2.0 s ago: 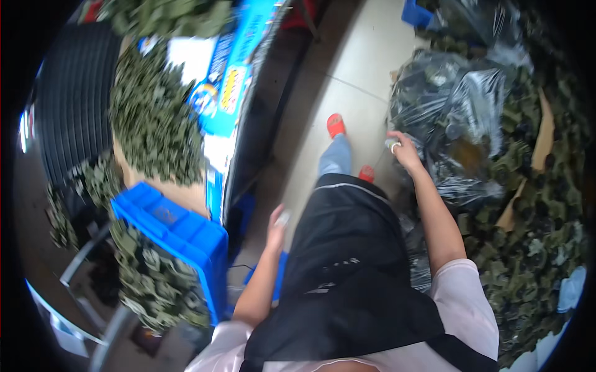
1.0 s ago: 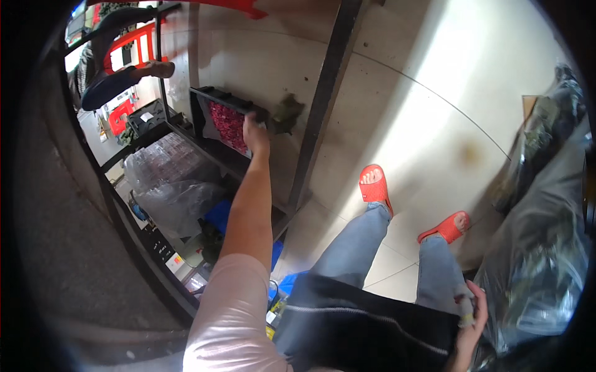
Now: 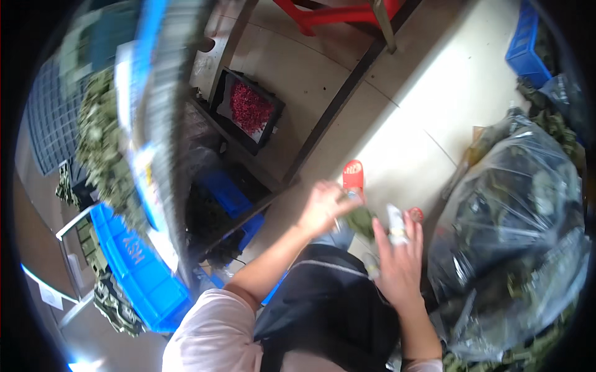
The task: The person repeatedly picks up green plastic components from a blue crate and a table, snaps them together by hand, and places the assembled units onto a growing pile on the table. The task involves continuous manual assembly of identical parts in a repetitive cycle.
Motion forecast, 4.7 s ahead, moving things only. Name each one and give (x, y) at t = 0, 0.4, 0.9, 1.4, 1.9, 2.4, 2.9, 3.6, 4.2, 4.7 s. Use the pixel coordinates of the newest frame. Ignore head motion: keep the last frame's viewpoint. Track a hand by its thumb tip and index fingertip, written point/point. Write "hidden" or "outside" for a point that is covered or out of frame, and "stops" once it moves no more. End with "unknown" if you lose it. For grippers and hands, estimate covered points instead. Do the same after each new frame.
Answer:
green plastic half shell: (356, 220) outside (86, 348) (68, 318) hidden (72, 313) (63, 293) (51, 289) (53, 300) (63, 301)
green plastic half shell: (365, 223) outside (122, 131) hidden hidden hidden hidden hidden hidden hidden
small green plastic clip: hidden hidden hidden (121, 160) (53, 243) (92, 275) hidden hidden hidden hidden
small green plastic clip: hidden hidden hidden hidden hidden hidden hidden (152, 111) (90, 299) (102, 300)
left hand: (337, 213)/(356, 199) outside/(175, 358) (122, 337)/(126, 285) (101, 277)/(110, 254) (69, 268)/(81, 233) (101, 305)/(98, 275) (99, 251)/(107, 233) (82, 246)/(91, 231) (65, 251)/(79, 225) (85, 252)/(99, 231)
right hand: (376, 255)/(382, 225) outside (137, 196)/(99, 111) (129, 162)/(118, 159) (52, 250)/(49, 240) (88, 290)/(89, 275) (91, 214)/(81, 205) (157, 125)/(151, 111) (79, 304)/(80, 296) (96, 310)/(100, 305)

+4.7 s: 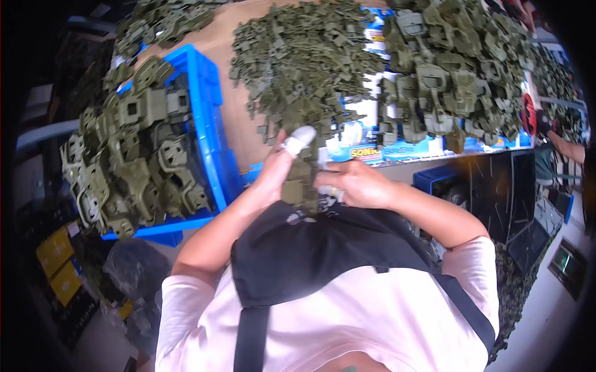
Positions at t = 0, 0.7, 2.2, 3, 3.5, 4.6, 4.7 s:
green plastic half shell: (304, 165) (284, 127) (314, 175) (293, 173) (302, 133) (496, 38) (494, 32)
green plastic half shell: hidden (378, 114) (321, 166) (290, 166) (325, 123) (504, 36) (503, 31)
left hand: (303, 131)/(306, 125) (271, 113)/(276, 104) (307, 186)/(324, 141) (297, 192)/(293, 145) (307, 168)/(260, 92) (280, 123)/(241, 75) (269, 127)/(236, 83)
right hand: (342, 188)/(316, 183) (373, 139)/(386, 127) (340, 183)/(325, 152) (303, 185)/(284, 143) (329, 141)/(332, 81) (475, 54)/(490, 41) (486, 50)/(499, 38)

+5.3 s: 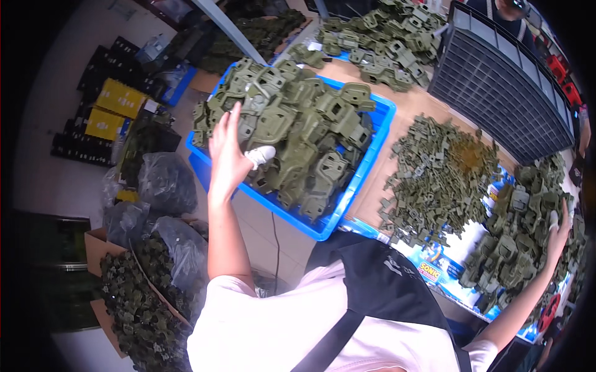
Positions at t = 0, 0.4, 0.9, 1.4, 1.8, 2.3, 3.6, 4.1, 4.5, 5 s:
green plastic half shell: (261, 112) (269, 100) (282, 93) (263, 76) (429, 180) (394, 196) (393, 236) (395, 241) (397, 207) (403, 237)
green plastic half shell: (274, 116) (282, 104) (296, 100) (277, 89) (450, 198) (454, 246) (464, 252) stops
small green plastic clip: hidden hidden hidden hidden hidden hidden hidden hidden (456, 201) (407, 256)
left hand: (275, 145)/(248, 104) (258, 134)/(255, 104) (250, 99)/(238, 70) (230, 86)/(237, 71) (411, 214)/(412, 166) (387, 183)/(402, 189) (402, 241)/(417, 227) (398, 252)/(415, 232) (404, 186)/(409, 191) (419, 217)/(419, 227)
right hand: (558, 222)/(566, 204) (467, 234)/(470, 210) (386, 217)/(379, 195) (388, 226)/(379, 202) (411, 222)/(462, 194) (436, 260)/(466, 250) (431, 257)/(429, 237) (425, 252)/(420, 235) (452, 214)/(453, 203) (421, 280)/(414, 264)

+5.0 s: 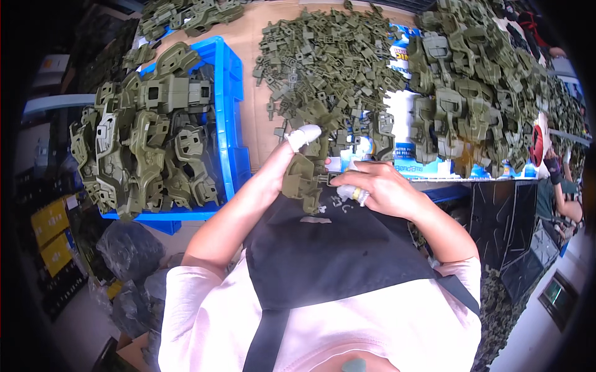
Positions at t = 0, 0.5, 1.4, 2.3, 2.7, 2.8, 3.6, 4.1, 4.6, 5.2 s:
green plastic half shell: (309, 160) (312, 168) (288, 126) (283, 130) (326, 182) (327, 183) (317, 183) (315, 186) (338, 171) (365, 198)
green plastic half shell: (383, 136) (383, 136) (385, 115) (305, 124) (344, 179) (345, 179) (326, 172) (315, 178) (376, 170) (419, 201)
left hand: (312, 129)/(323, 137) (327, 139)/(332, 140) (285, 118)/(288, 102) (293, 136)/(261, 101) (320, 192)/(344, 150) (316, 192)/(343, 151) (296, 195)/(305, 149) (300, 196)/(309, 153) (328, 172)/(335, 129) (331, 199)/(330, 130)
right hand: (361, 193)/(339, 183) (353, 199)/(332, 190) (368, 159)/(389, 122) (333, 162)/(329, 127) (352, 192)/(346, 155) (352, 193)/(345, 157) (340, 191)/(337, 142) (330, 184)/(304, 142) (373, 172)/(364, 118) (390, 208)/(403, 174)

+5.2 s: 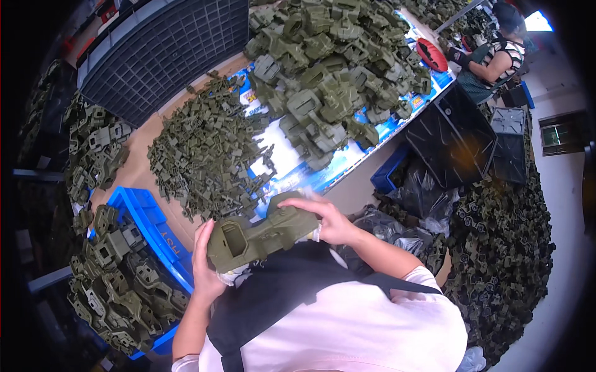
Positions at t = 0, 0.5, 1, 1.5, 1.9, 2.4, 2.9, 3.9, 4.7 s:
green plastic half shell: (265, 242) (377, 48) hidden hidden hidden hidden hidden hidden hidden
green plastic half shell: (265, 229) (381, 41) hidden hidden hidden hidden hidden hidden hidden
green plastic half shell: hidden hidden (106, 308) (141, 251) (207, 216) (190, 237) (217, 239) (198, 232) (229, 238)
green plastic half shell: hidden hidden (105, 302) (151, 248) (221, 205) (219, 139) stops
small green plastic clip: hidden hidden hidden hidden hidden (271, 161) (235, 206) hidden hidden
small green plastic clip: hidden hidden hidden hidden hidden hidden hidden (267, 176) (247, 248)
left hand: (246, 258)/(205, 215) (184, 250)/(165, 229) (127, 320)/(95, 314) (126, 264)/(126, 239) (235, 242)/(182, 213) (169, 235)/(195, 218) (216, 231)/(214, 210) (179, 215)/(195, 208) (220, 215)/(231, 211)
right hand: (295, 232)/(281, 202) (392, 48)/(400, 42) (391, 44)/(393, 30) (183, 237)/(137, 223) (239, 233)/(227, 197) (275, 164)/(274, 151) (251, 209)/(237, 202) (282, 181)/(271, 172) (275, 245)/(251, 248)

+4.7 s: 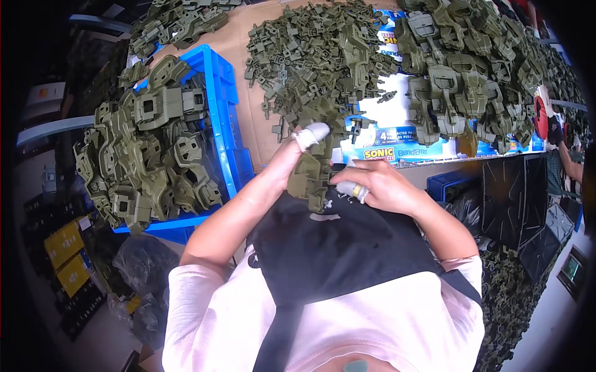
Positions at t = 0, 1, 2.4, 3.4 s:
green plastic half shell: (315, 156) (274, 120) (320, 177) (311, 173)
green plastic half shell: (356, 54) (359, 48) (328, 169) (312, 160)
left hand: (322, 127)/(331, 130) (253, 105)/(270, 97) (317, 186)/(337, 147) (304, 190)/(303, 141)
right hand: (361, 190)/(336, 180) (355, 87)/(375, 61) (351, 183)/(336, 155) (325, 177)/(297, 133)

